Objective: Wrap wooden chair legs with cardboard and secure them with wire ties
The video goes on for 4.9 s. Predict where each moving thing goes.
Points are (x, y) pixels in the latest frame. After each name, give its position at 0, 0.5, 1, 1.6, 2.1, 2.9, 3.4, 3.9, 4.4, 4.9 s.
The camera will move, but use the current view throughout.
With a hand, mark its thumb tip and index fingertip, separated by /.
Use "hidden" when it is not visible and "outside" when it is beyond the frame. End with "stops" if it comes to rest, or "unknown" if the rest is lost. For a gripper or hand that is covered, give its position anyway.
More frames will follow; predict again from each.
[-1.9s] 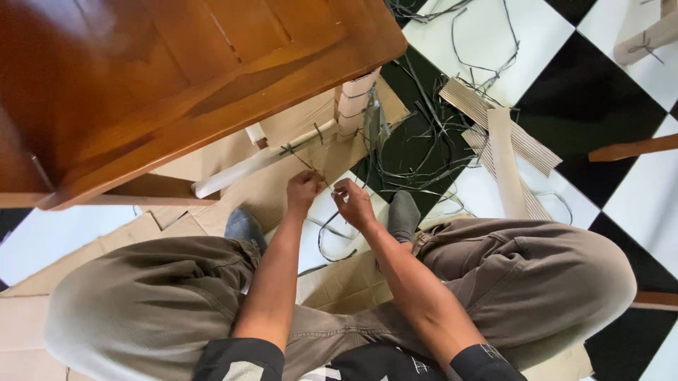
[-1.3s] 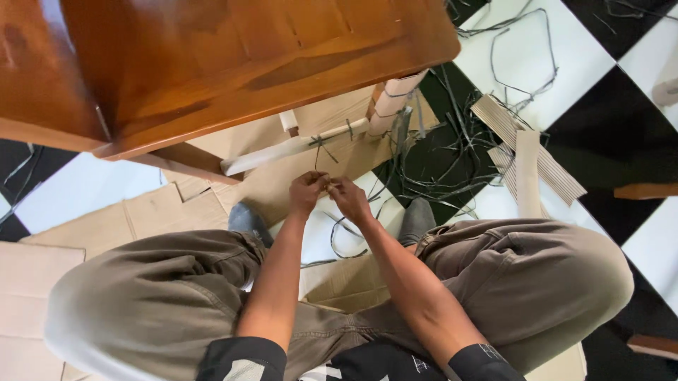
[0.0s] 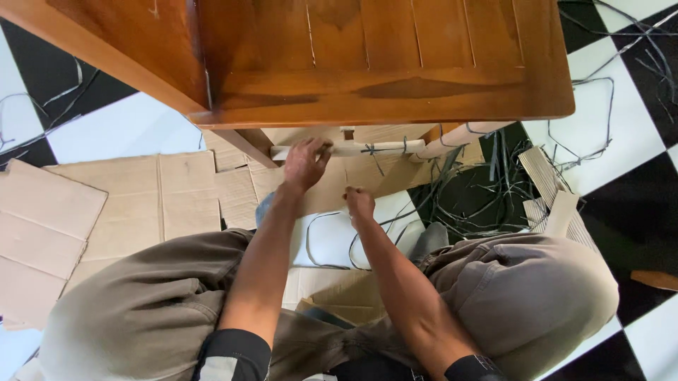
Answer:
thin dark wire tie: (347, 201) (337, 184) (327, 184) (330, 167) (330, 162) (327, 152) (333, 141) stops
right hand: (348, 188)/(346, 196) (338, 159)/(338, 162) (332, 156)/(336, 155) (332, 158)/(336, 154) (331, 159)/(335, 156) (328, 160)/(325, 161) (336, 134)/(335, 142) (337, 132)/(338, 141) (345, 118)/(340, 129) (363, 152)/(348, 164)

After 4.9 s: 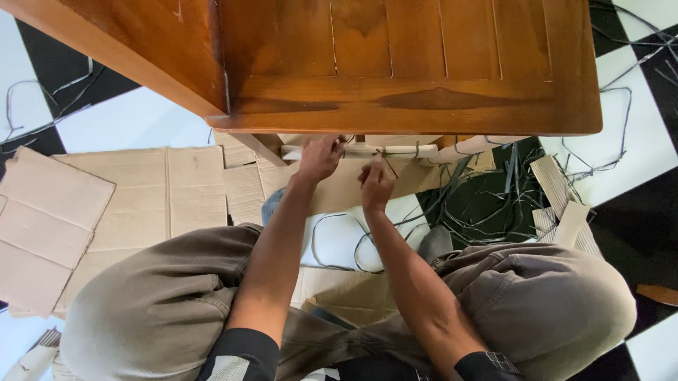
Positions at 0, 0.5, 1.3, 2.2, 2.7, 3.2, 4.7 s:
thin dark wire tie: (347, 142) (344, 154) stops
right hand: (377, 159)/(362, 171) (349, 164)/(356, 152) (349, 163)/(349, 160) (343, 171)/(343, 182) (345, 167)/(346, 177) (351, 166)/(353, 171) (343, 159)/(344, 159)

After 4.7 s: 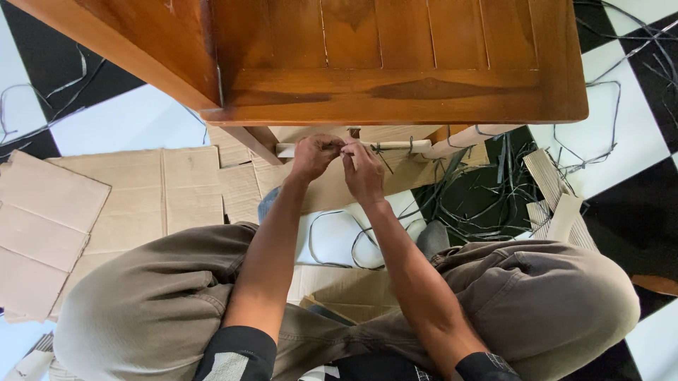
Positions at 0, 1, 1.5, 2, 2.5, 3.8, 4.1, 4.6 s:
left hand: (343, 151)/(344, 145) (339, 154)/(341, 146) (342, 152)/(344, 148) (340, 155)/(342, 149) (338, 154)/(344, 148) (342, 153)/(341, 147) (344, 149)/(344, 144) (336, 137)/(336, 137)

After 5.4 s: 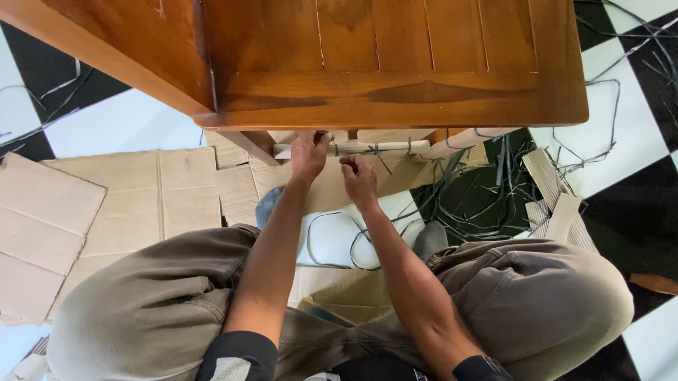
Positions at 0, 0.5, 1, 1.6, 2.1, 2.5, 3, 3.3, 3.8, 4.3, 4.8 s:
left hand: (331, 136)/(325, 142) (323, 139)/(321, 140) (332, 143)/(332, 144) (337, 148)/(334, 150) stops
right hand: (344, 167)/(341, 162) (342, 170)/(338, 164) (347, 158)/(345, 156) (336, 154)/(338, 151) stops

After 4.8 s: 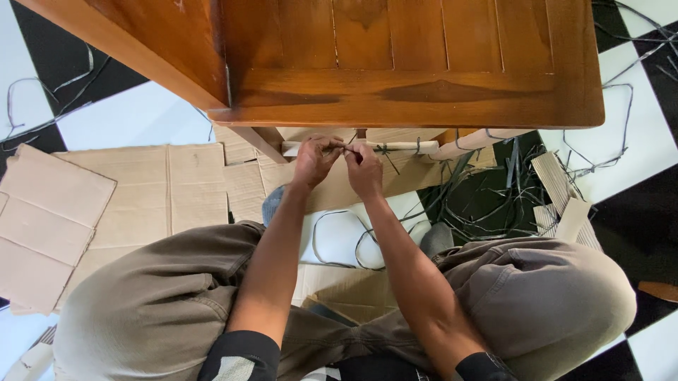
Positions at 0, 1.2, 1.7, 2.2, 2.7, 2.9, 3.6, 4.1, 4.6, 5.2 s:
left hand: (342, 152)/(344, 149) (338, 146)/(338, 144) (340, 147)/(337, 145) (340, 146)/(336, 144) (335, 143)/(334, 136) (345, 163)/(337, 143) (392, 211)/(391, 211) (403, 214)/(403, 213) (409, 216)/(409, 212) (430, 219)/(432, 205)
right hand: (345, 152)/(346, 149) (348, 161)/(349, 161) (348, 167)/(349, 168) (342, 172)/(342, 171) (351, 186)/(354, 187) (363, 193)/(365, 191) (425, 200)/(424, 199) (458, 203)/(460, 197) (451, 198)/(462, 190) (459, 202)/(461, 198)

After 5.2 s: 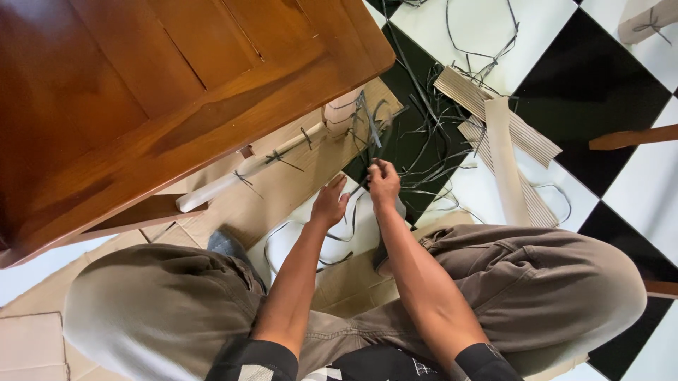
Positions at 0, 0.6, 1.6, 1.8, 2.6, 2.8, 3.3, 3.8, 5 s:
thin dark wire tie: (367, 182) (349, 195) (243, 210) (242, 222) (239, 211) (232, 202) (207, 195) (193, 186) (188, 155)
left hand: (349, 195)/(348, 180) (339, 198)/(340, 183) (187, 198)/(177, 184) (187, 185)/(185, 177) (219, 174)/(226, 174) (203, 162)/(205, 168) (185, 169)/(180, 165) (187, 171)/(187, 170) (182, 174)/(180, 174)
right hand: (374, 165)/(375, 160) (348, 160)/(348, 158) (229, 198)/(229, 197) (217, 194)/(221, 193) (206, 182)/(214, 188) (217, 193)/(213, 193) (214, 196)/(209, 193) (189, 190)/(196, 192) (193, 148)/(200, 141)

